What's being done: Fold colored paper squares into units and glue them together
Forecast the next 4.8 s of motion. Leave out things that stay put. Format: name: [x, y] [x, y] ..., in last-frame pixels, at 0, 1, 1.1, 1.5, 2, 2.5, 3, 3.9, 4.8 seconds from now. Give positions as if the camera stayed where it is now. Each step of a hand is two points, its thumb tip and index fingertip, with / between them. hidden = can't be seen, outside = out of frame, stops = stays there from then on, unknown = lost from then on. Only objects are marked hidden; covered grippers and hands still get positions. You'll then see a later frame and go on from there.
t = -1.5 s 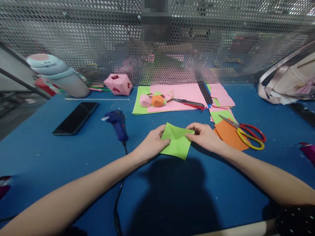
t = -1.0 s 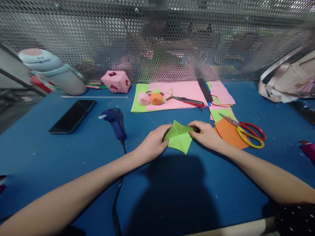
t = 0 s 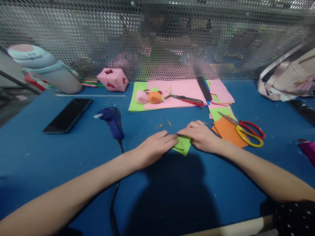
green origami paper square: [183, 144] [178, 145] [176, 140] [178, 141] [176, 139] [175, 140] [175, 141] [180, 148] [180, 151]
left hand: [164, 143]/[178, 143] [172, 139]/[173, 135] [170, 135]/[171, 134] [172, 133]/[174, 132] [172, 133]/[176, 128] [172, 138]/[175, 132] [173, 139]/[175, 133] [177, 140]/[179, 138] [178, 143]/[179, 145]
right hand: [189, 135]/[178, 134] [190, 131]/[185, 128] [189, 130]/[187, 119] [186, 134]/[184, 128] [185, 135]/[186, 132] [183, 138]/[185, 135] [183, 138]/[184, 134] [184, 135]/[184, 136] [182, 136]/[184, 143]

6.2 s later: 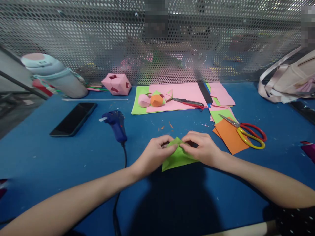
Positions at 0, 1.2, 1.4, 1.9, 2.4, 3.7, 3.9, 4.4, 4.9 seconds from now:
right hand: [184, 144]/[182, 147] [188, 145]/[181, 147] [189, 145]/[181, 147] [187, 149]/[180, 150] [183, 146]/[181, 148] [184, 148]/[182, 149] [184, 144]/[182, 146] [185, 144]/[182, 147] [182, 149]/[180, 150]

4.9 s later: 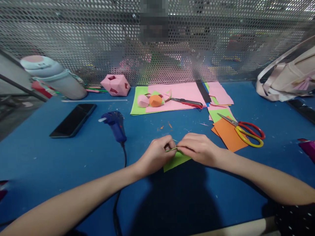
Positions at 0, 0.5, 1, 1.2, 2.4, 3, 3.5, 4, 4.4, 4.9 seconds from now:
green origami paper square: [177, 159] [179, 152] [181, 148] [181, 150] [182, 151] [181, 150] [180, 150] [180, 149] [181, 150] [181, 153]
left hand: [176, 149]/[171, 152] [176, 142]/[178, 145] [176, 145]/[170, 146] [177, 145]/[170, 147] [179, 145]/[172, 148] [177, 145]/[179, 143] [176, 145]/[179, 144] [175, 144]/[177, 143] [175, 144]/[175, 145] [176, 146]/[177, 147]
right hand: [181, 148]/[178, 149] [184, 139]/[180, 135] [185, 140]/[184, 134] [185, 140]/[183, 140] [185, 140]/[181, 142] [187, 145]/[180, 147] [183, 145]/[179, 142] [182, 142]/[180, 139] [181, 143]/[180, 143] [181, 146]/[178, 144]

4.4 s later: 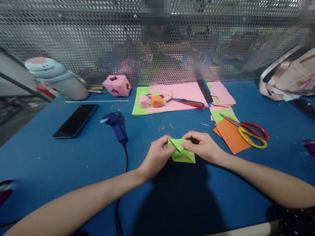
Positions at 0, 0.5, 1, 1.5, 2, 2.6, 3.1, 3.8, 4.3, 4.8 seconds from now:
green origami paper square: [182, 151] [183, 154] [183, 154] [184, 154] [184, 154] [185, 152] [186, 153] [182, 151] [180, 145] [180, 149]
left hand: [177, 145]/[177, 146] [178, 147]/[178, 148] [179, 151]/[179, 148] [181, 146]/[179, 148] [177, 142]/[183, 143] [179, 144]/[182, 144] [178, 142]/[184, 142] [178, 146]/[178, 147] [178, 143]/[172, 143] [181, 144]/[177, 145]
right hand: [183, 144]/[182, 144] [182, 147]/[180, 144] [184, 145]/[182, 146] [185, 145]/[182, 146] [185, 143]/[183, 146] [185, 143]/[183, 147] [186, 142]/[183, 146] [184, 145]/[181, 146] [185, 140]/[183, 131] [186, 142]/[186, 143]

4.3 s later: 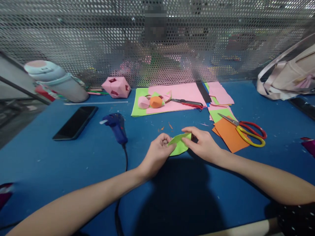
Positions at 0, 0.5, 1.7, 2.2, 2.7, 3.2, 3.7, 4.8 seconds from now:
green origami paper square: [179, 144] [179, 149] [178, 149] [178, 149] [179, 149] [180, 152] [178, 152] [180, 148]
left hand: [177, 143]/[171, 143] [180, 144]/[176, 145] [179, 143]/[182, 141] [180, 143]/[179, 143] [180, 143]/[177, 147] [181, 144]/[177, 148] [180, 144]/[174, 150] [178, 142]/[179, 141]
right hand: [184, 140]/[181, 131] [185, 142]/[185, 143] [184, 143]/[180, 143] [183, 143]/[181, 143] stops

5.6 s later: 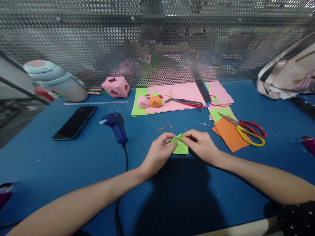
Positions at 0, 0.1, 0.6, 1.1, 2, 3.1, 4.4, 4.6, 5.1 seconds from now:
left hand: [179, 141]/[178, 139] [178, 140]/[182, 140] [178, 140]/[182, 141] [178, 141]/[183, 140] [178, 141]/[181, 141] [177, 141]/[177, 144] [178, 143]/[184, 143] [177, 143]/[182, 139] [177, 140]/[182, 142]
right hand: [183, 139]/[182, 141] [184, 139]/[181, 141] [184, 139]/[177, 141] [183, 139]/[177, 138] [183, 139]/[179, 140] [182, 143]/[181, 146] [184, 147]/[183, 148] [185, 145]/[184, 147] [184, 144]/[187, 147]

